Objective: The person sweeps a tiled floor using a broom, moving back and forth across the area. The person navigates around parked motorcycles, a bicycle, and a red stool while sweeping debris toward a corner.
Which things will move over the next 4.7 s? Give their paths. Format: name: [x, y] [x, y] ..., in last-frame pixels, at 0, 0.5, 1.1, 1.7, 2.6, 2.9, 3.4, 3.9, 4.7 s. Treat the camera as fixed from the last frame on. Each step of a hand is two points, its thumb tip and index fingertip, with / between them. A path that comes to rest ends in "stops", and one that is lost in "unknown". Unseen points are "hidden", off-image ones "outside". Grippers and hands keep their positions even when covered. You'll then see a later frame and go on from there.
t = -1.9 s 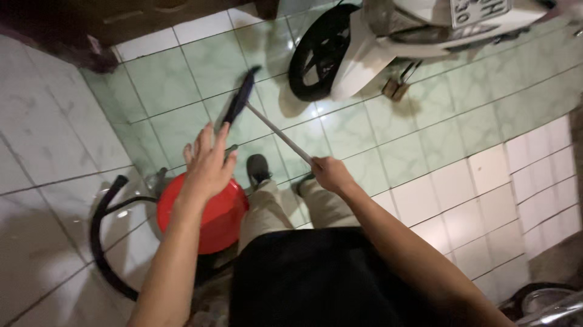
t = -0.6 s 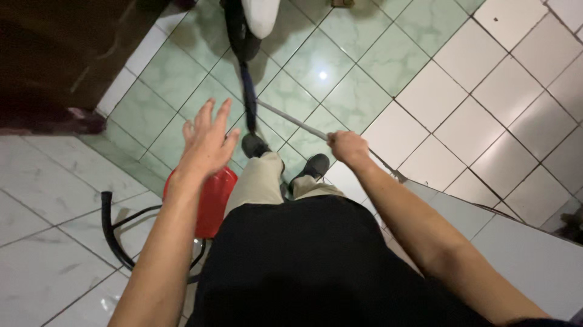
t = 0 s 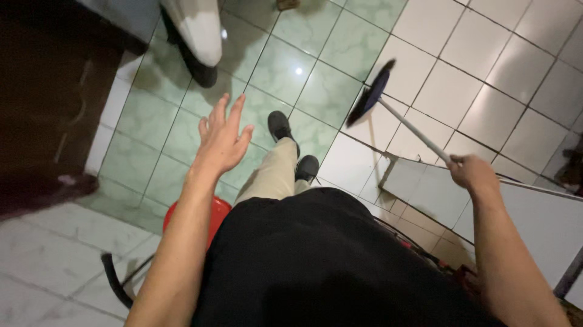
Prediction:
broom with grey handle and dark head: [407, 124] [389, 134] [339, 67] outside outside outside outside outside outside
left hand: [250, 130]/[240, 97] [303, 94]/[298, 61] [321, 48]/[314, 17] outside outside outside outside outside outside
right hand: [448, 166]/[451, 158] [413, 164]/[415, 161] [394, 79]/[389, 78] outside outside outside outside outside outside

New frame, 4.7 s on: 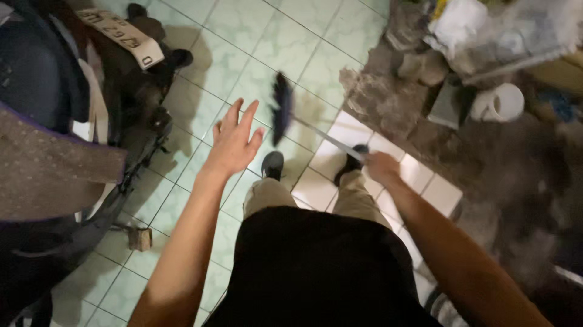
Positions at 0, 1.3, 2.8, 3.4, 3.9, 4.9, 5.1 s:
broom with grey handle and dark head: [322, 134] [427, 119] [433, 216] [408, 187] [330, 296] [296, 280] outside
left hand: [261, 132]/[255, 102] [368, 205]/[345, 185] [453, 280]/[426, 268] outside outside outside outside
right hand: [366, 162]/[363, 161] [485, 129]/[482, 128] [493, 209]/[479, 202] [457, 178]/[449, 169] [374, 275]/[363, 269] [322, 261]/[317, 253] [288, 322]/[282, 314]

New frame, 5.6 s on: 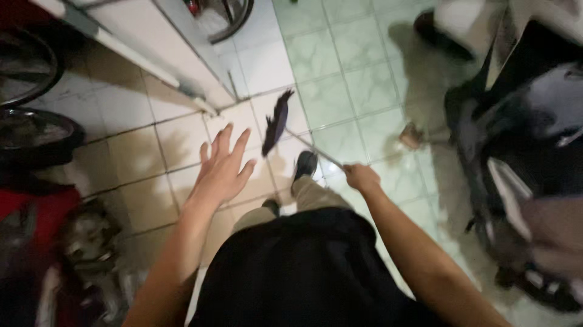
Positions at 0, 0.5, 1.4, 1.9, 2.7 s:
broom with grey handle and dark head: [309, 145] [331, 149] [288, 175] [256, 151] [133, 70]
left hand: [253, 162]/[246, 131] [243, 159]/[236, 128] [160, 115]/[163, 84] [102, 101]/[108, 68] [37, 43]/[51, 12]
right hand: [347, 170]/[344, 167] [359, 179]/[360, 174] [295, 223]/[295, 230] [259, 196]/[260, 201] [147, 104]/[154, 112]

